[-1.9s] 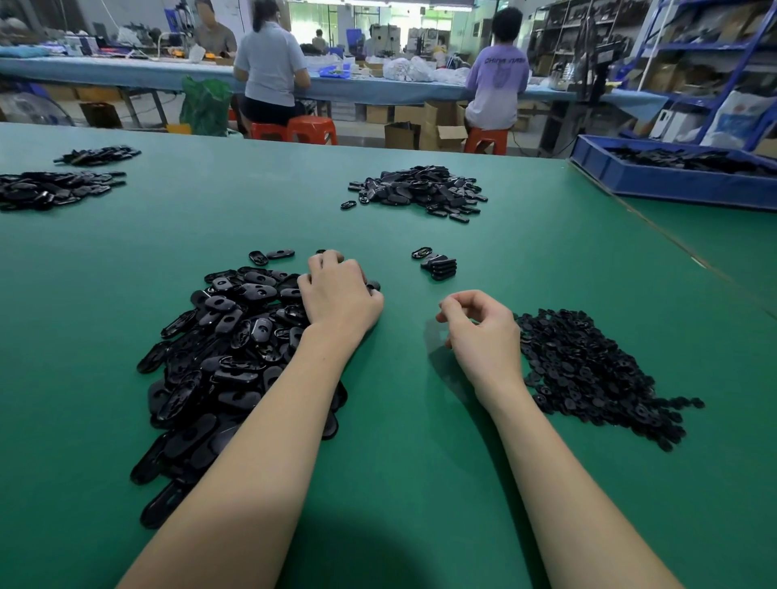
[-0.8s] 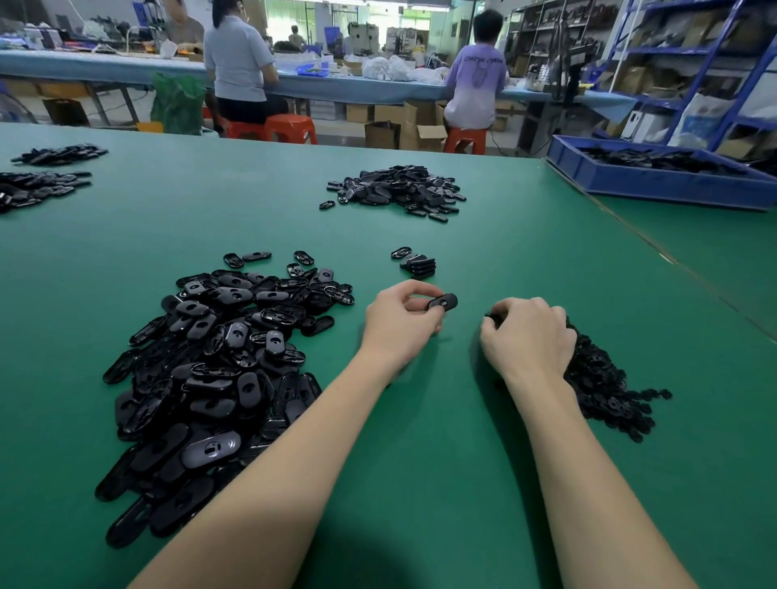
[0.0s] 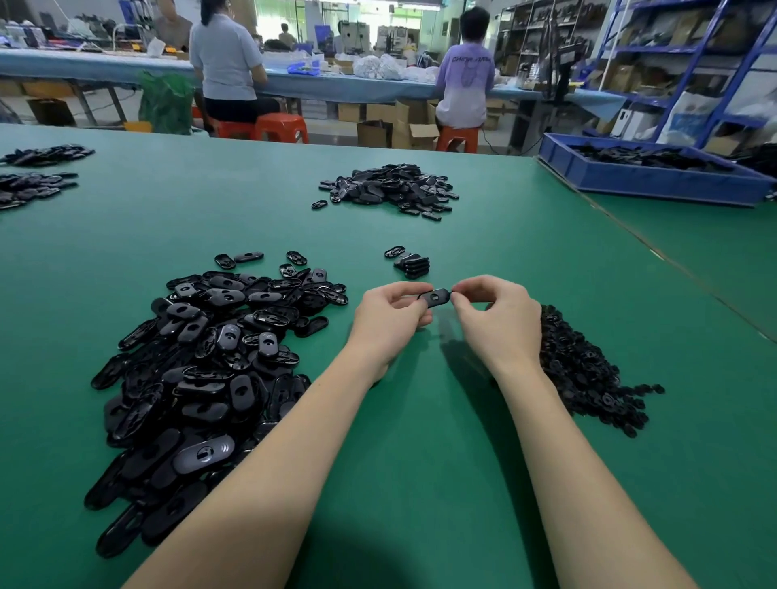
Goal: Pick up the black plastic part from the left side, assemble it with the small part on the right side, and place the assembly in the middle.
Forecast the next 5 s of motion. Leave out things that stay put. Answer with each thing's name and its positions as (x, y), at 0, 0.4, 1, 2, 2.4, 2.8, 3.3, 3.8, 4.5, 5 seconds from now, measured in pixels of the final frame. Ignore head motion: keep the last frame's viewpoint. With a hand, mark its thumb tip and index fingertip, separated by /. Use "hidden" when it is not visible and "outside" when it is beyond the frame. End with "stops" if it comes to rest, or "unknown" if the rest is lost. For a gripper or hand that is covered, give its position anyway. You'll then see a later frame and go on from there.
black oval plastic part: (435, 298) (434, 298) (435, 303) (432, 300) (431, 299) (430, 297) (395, 258) stops
left hand: (424, 302)/(432, 292) (421, 308)/(431, 295) (425, 314)/(438, 301) (432, 310)/(438, 302) (432, 311)/(437, 303) (432, 308)/(433, 300) (389, 266)/(382, 258) (400, 243)/(389, 248) (413, 287)/(414, 285) (335, 296)/(337, 279)
right hand: (457, 290)/(453, 293) (452, 294)/(450, 299) (442, 298)/(449, 300) (437, 304)/(443, 300) (436, 306)/(442, 305) (431, 303)/(442, 304) (417, 297)/(419, 301) (419, 301)/(415, 305) (414, 298)/(414, 309) (415, 307)/(410, 310)

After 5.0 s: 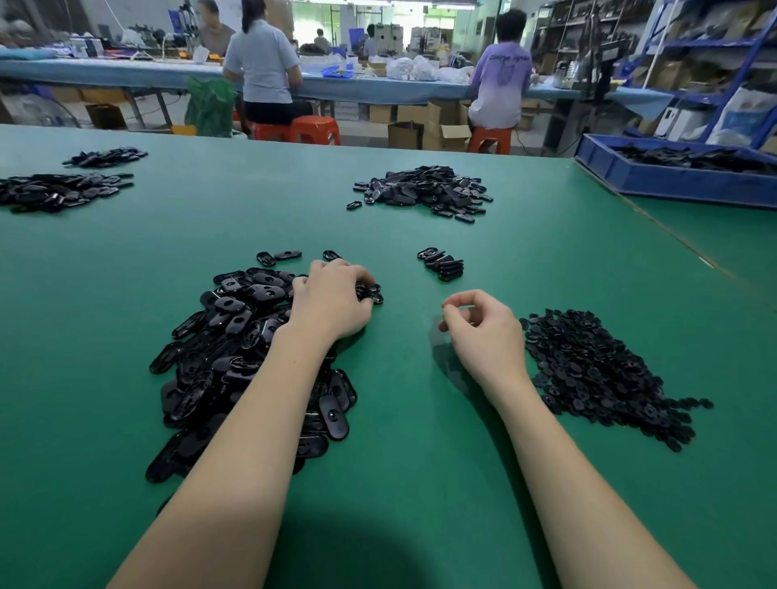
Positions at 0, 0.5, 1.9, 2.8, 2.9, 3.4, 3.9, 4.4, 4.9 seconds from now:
black oval plastic part: (367, 291) (381, 285) (467, 308) (465, 300) (461, 302) (460, 296) (464, 299) (459, 298) (458, 298)
small black round insert: hidden hidden (517, 321) (481, 296) (479, 296) (467, 302) hidden hidden hidden
left hand: (370, 295)/(373, 278) (383, 278)/(384, 281) (457, 319)/(458, 305) (466, 314)/(463, 291) (464, 317)/(459, 286) (449, 294)/(453, 286) (456, 298)/(460, 292) (454, 301)/(453, 290) (456, 307)/(455, 292)
right hand: (449, 309)/(444, 311) (449, 306)/(444, 310) (525, 316)/(515, 316) (486, 296)/(484, 294) (483, 295)/(483, 297) (470, 298)/(473, 302) (467, 296)/(474, 301) (461, 295)/(472, 301) (466, 303)/(471, 303)

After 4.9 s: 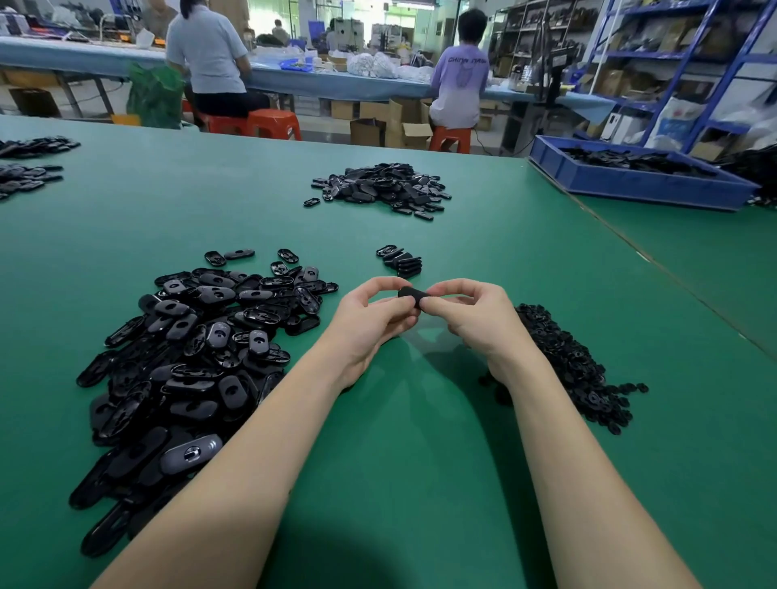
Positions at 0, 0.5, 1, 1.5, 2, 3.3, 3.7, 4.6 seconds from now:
black oval plastic part: (413, 295) (414, 301) (410, 290) (405, 260) (401, 255) stops
black oval plastic part: hidden hidden hidden hidden hidden (331, 254) (370, 269) (426, 302)
left hand: (412, 304)/(411, 289) (418, 312)/(412, 300) (413, 301)/(410, 282) (407, 264)/(394, 256) (402, 251)/(389, 246) (337, 259)/(343, 252) (372, 269)/(369, 256) (423, 317)/(424, 296)
right hand: (421, 300)/(427, 300) (418, 305)/(429, 305) (419, 290)/(427, 287) (420, 286)/(417, 299) (417, 288)/(413, 306) (412, 296)/(407, 308) (412, 294)/(406, 306) (469, 285)/(462, 291)

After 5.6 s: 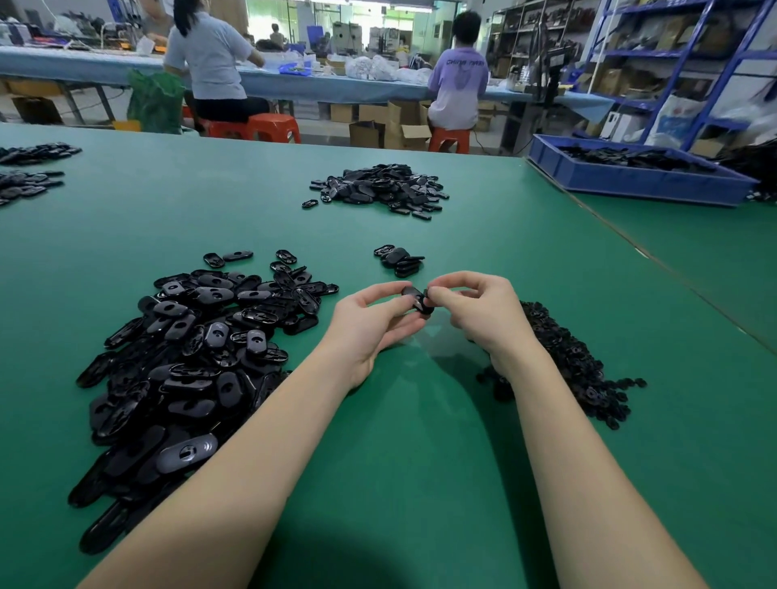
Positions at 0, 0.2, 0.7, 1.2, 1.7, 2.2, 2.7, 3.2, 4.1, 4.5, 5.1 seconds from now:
left hand: (412, 303)/(413, 291) (410, 298)/(415, 290) (414, 304)/(416, 294) (411, 302)/(414, 291) (408, 300)/(412, 290) (410, 301)/(411, 292) (410, 306)/(402, 295) (414, 308)/(412, 299) (417, 315)/(416, 307) stops
right hand: (432, 292)/(429, 292) (426, 298)/(428, 294) (422, 300)/(427, 300) (423, 296)/(430, 301) (420, 293)/(427, 299) (420, 290)/(426, 296) (415, 294)/(419, 299) (417, 299)/(419, 301) (422, 312)/(422, 309) stops

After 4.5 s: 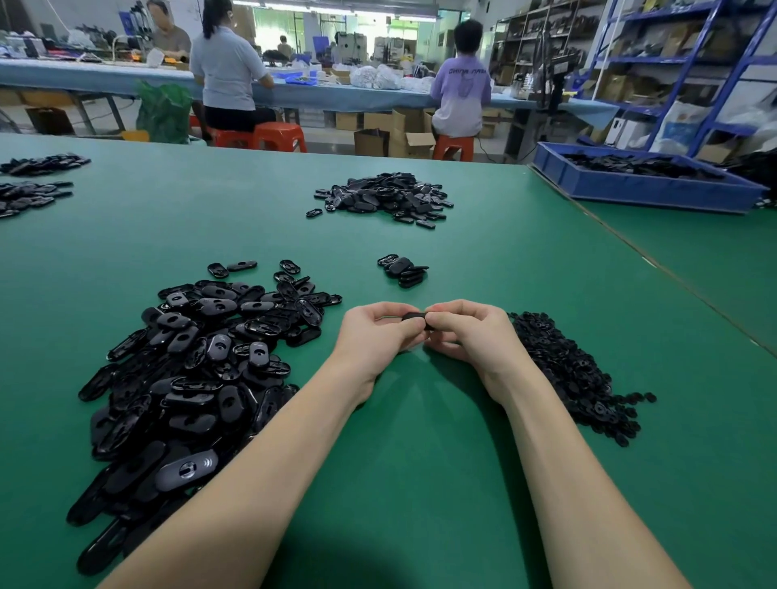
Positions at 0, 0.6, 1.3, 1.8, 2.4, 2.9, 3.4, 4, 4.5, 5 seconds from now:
black oval plastic part: (415, 318) (420, 317) (420, 320) (412, 303) (390, 259) (383, 262) stops
left hand: (423, 326)/(420, 319) (425, 327)/(422, 317) (419, 332)/(420, 321) (412, 309)/(407, 302) (393, 246)/(384, 256) (405, 289)/(407, 291) (334, 291)/(319, 284) (344, 295)/(319, 298) (345, 300)/(317, 302) (343, 297)/(314, 293)
right hand: (425, 322)/(427, 319) (429, 324)/(430, 320) (427, 334)/(429, 327) (428, 317)/(429, 314) (423, 317)/(421, 317) (416, 319)/(412, 322) (395, 330)/(392, 334) stops

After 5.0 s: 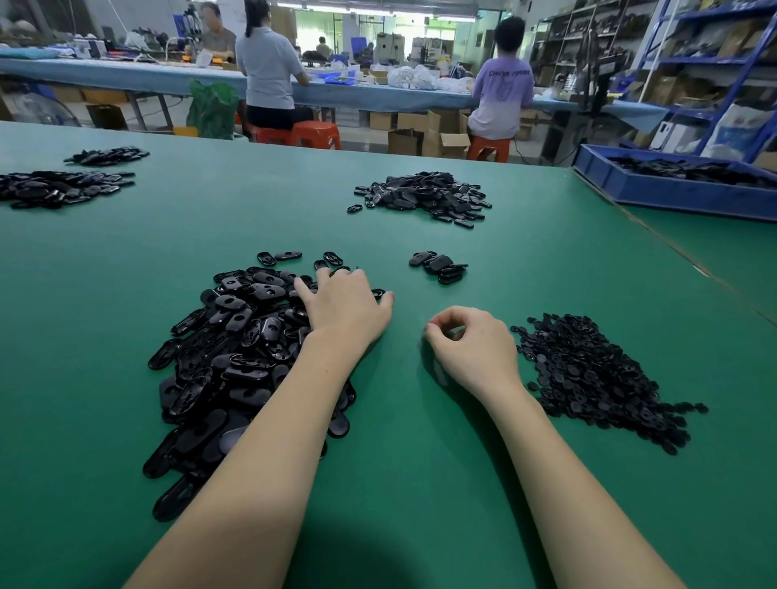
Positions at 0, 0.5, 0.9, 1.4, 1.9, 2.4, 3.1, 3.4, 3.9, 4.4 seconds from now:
black oval plastic part: hidden (403, 275) (466, 308) (455, 303) stops
small black round insert: hidden hidden hidden (510, 328) (498, 310) (470, 302) hidden hidden hidden hidden
left hand: (386, 289)/(357, 284) (406, 275)/(414, 277) (460, 311)/(459, 296) (446, 293)/(457, 297) (450, 312)/(458, 301) (449, 320)/(450, 304) (450, 308)/(453, 292) stops
right hand: (431, 324)/(429, 329) (434, 326)/(432, 334) (518, 321)/(505, 312) (520, 326)/(514, 324) (506, 304)/(500, 310) (472, 308)/(467, 300) (467, 313)/(472, 305) (472, 309)/(475, 305) (468, 311)/(474, 311) (465, 304)/(470, 306)

